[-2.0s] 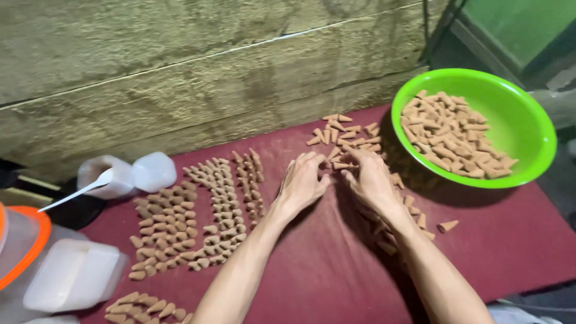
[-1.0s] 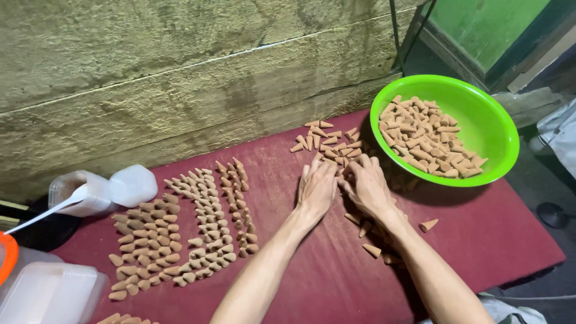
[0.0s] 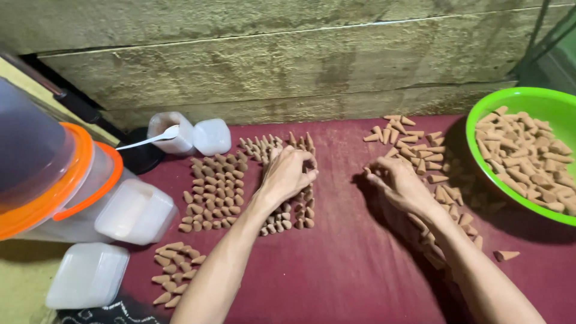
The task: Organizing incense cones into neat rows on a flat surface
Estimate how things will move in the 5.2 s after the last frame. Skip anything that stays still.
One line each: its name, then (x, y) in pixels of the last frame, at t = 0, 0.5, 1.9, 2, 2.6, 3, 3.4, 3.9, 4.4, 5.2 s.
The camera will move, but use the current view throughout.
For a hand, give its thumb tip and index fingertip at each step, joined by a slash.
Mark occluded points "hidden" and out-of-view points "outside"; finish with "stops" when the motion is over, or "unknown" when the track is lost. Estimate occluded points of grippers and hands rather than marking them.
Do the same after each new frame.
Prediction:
brown incense cone: (367, 170) (318, 165) hidden hidden hidden hidden hidden hidden hidden hidden
left hand: (314, 173)/(313, 171) (313, 181)/(313, 177) (386, 168)/(386, 158) (388, 165)/(386, 155) (385, 165)/(385, 162) (380, 159)/(380, 157) (386, 157)/(390, 154) (374, 164)/(376, 164) (370, 178)/(374, 176) (388, 159)/(393, 150)
right hand: (369, 179)/(367, 172) (316, 171)/(314, 164) (404, 169)/(413, 152) (408, 167)/(416, 151) (414, 165)/(415, 161) (413, 161)/(409, 158) (399, 173)/(395, 162) (387, 171)/(390, 164) (380, 186)/(382, 176) (380, 185)/(387, 173)

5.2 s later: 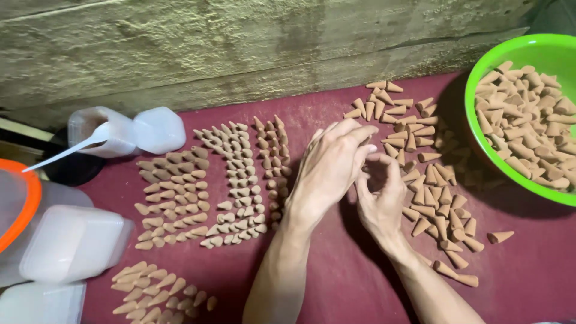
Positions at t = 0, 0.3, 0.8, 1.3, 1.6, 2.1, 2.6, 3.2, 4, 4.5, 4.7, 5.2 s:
brown incense cone: hidden hidden (282, 287) (278, 286) (275, 285) (279, 270) (292, 215) (290, 184) (290, 182) hidden hidden hidden
left hand: (372, 146)/(376, 132) (354, 198)/(356, 173) (302, 287)/(288, 282) (296, 285)/(289, 277) (303, 287)/(289, 278) (285, 266)/(278, 262) (300, 222)/(292, 211) (306, 217)/(292, 194) (309, 221)/(299, 200) (353, 255)/(354, 240) (365, 274)/(371, 257) (374, 292)/(380, 271)
right hand: (363, 172)/(370, 158) (332, 180)/(338, 168) (288, 186)/(290, 174) (288, 190)/(289, 176) (288, 190)/(289, 182) (286, 277)/(281, 256) (294, 218)/(296, 207) (293, 196)/(291, 187) (312, 203)/(312, 181) (410, 228)/(421, 219) (430, 245)/(450, 241) (431, 238)/(444, 237)

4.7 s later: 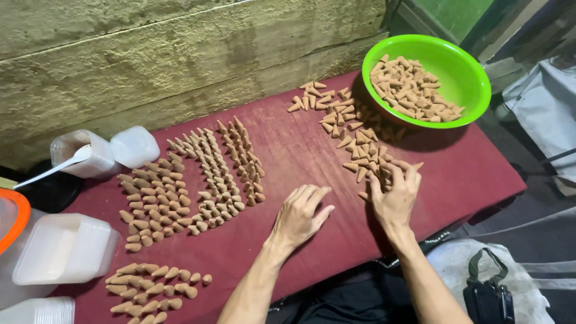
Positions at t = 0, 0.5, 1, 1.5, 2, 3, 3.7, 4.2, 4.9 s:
brown incense cone: hidden hidden hidden hidden (352, 186) (357, 186) (342, 176) (276, 163) (268, 167)
brown incense cone: hidden hidden hidden hidden hidden hidden (331, 182) (300, 172) (259, 158)
left hand: (331, 207)/(331, 190) (342, 221)/(341, 202) (340, 220)/(338, 203) (355, 199)/(353, 173) (349, 190)/(350, 180) (350, 194)/(355, 185) (334, 184)/(336, 175) (279, 187)/(270, 161) (270, 174)/(262, 159)
right hand: (372, 177)/(383, 167) (372, 174)/(380, 169) (379, 174)/(382, 166) (367, 180)/(369, 172) (354, 193)/(360, 177) (354, 191)/(356, 186) (342, 181)/(343, 175) (275, 169)/(273, 162) (267, 171)/(268, 165)

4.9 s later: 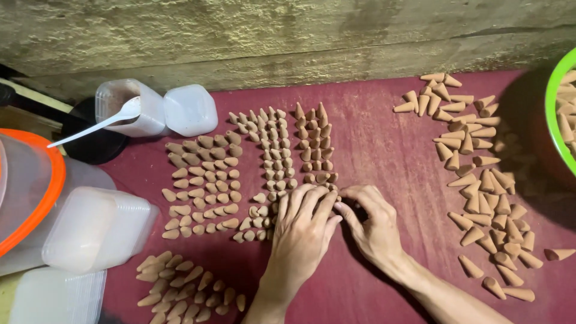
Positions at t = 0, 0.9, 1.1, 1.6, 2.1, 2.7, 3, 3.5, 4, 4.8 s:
brown incense cone: hidden hidden hidden (468, 242) (466, 235) (358, 219) (338, 212) hidden hidden hidden
left hand: (340, 215)/(336, 193) (396, 238)/(392, 224) (417, 271)/(416, 251) (465, 257)/(462, 243) (472, 245)/(472, 236) (369, 241)/(365, 219) (341, 235)/(337, 207) (336, 227)/(333, 209) (402, 277)/(402, 243) (494, 304)/(501, 284)
right hand: (336, 204)/(339, 195) (375, 215)/(376, 199) (438, 231)/(443, 216) (474, 250)/(476, 239) (469, 250)/(477, 239) (359, 231)/(366, 217) (335, 220)/(340, 211) (331, 217)/(335, 207) (396, 232)/(401, 221) (490, 295)/(508, 291)

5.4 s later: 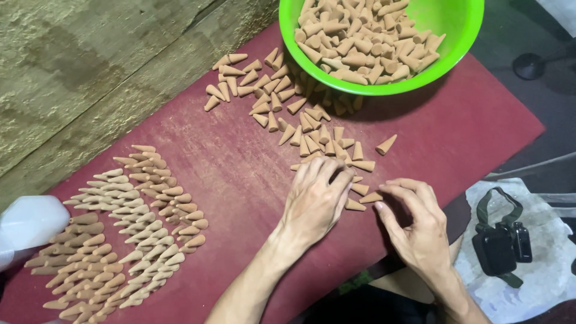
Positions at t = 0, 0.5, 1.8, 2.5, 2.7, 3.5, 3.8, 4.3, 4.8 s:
brown incense cone: (371, 198) (369, 197) (222, 233) (214, 228) (212, 227) (210, 232) stops
brown incense cone: hidden hidden hidden hidden hidden hidden hidden (316, 144) (266, 144)
brown incense cone: hidden hidden hidden hidden hidden hidden hidden (299, 134) (242, 155)
left hand: (352, 182)/(352, 174) (344, 178)/(345, 166) (211, 260)/(190, 244) (201, 250)/(190, 237) (202, 249)/(193, 236) (285, 230)/(272, 206) (305, 154)/(297, 154) (309, 154)/(306, 151) (258, 162)/(255, 152)
right hand: (379, 203)/(381, 188) (371, 205)/(372, 191) (206, 251)/(207, 239) (200, 242)/(206, 229) (201, 239)/(205, 229) (317, 173)/(322, 160) (316, 149)/(321, 146) (320, 153)/(319, 142) (270, 154)/(264, 143)

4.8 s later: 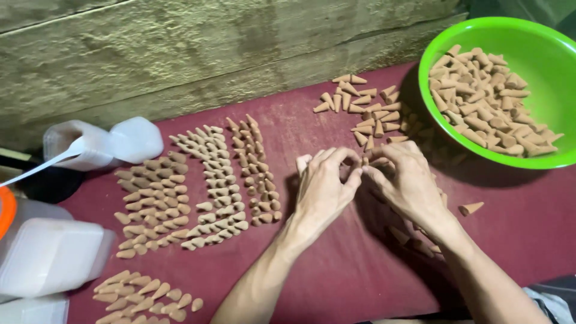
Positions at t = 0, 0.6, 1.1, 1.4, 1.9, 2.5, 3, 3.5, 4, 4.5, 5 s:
brown incense cone: (365, 162) (271, 110) (265, 117) (264, 118) (260, 120) stops
brown incense cone: (347, 162) (253, 119) hidden hidden hidden hidden hidden hidden hidden hidden hidden
left hand: (359, 173)/(360, 164) (257, 125)/(258, 122) (262, 126)/(260, 124) (265, 128)/(262, 126) (260, 130)/(256, 127) (236, 192)/(229, 177) (332, 232)/(327, 215) (395, 184)/(395, 174) (394, 174)/(396, 172) (389, 175)/(394, 173) (343, 175)/(351, 161)
right hand: (365, 172)/(365, 161) (273, 118)/(273, 108) (265, 119)/(262, 110) (263, 119)/(259, 112) (262, 122)/(255, 113) (283, 143)/(271, 124) (360, 209)/(352, 184) (424, 198)/(427, 184) (417, 189)/(420, 177) (410, 179)/(407, 171) (400, 178)/(407, 165)

